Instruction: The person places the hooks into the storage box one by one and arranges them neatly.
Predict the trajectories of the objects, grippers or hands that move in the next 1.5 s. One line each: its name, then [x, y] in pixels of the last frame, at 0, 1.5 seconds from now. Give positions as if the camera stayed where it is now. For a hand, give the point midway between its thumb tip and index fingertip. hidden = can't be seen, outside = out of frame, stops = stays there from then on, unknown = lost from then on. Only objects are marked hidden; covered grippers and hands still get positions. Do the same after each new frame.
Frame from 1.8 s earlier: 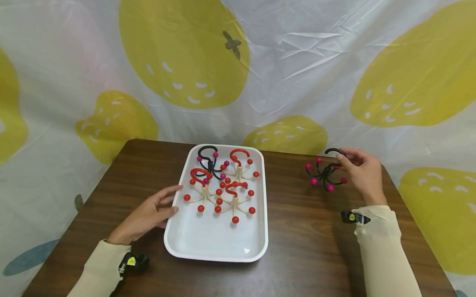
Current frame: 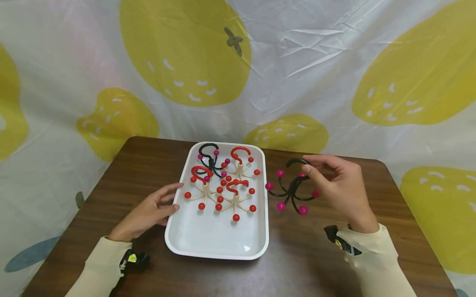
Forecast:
black hook with pink ball tips: [292, 189] [231, 217]
right hand: [302, 163] [233, 193]

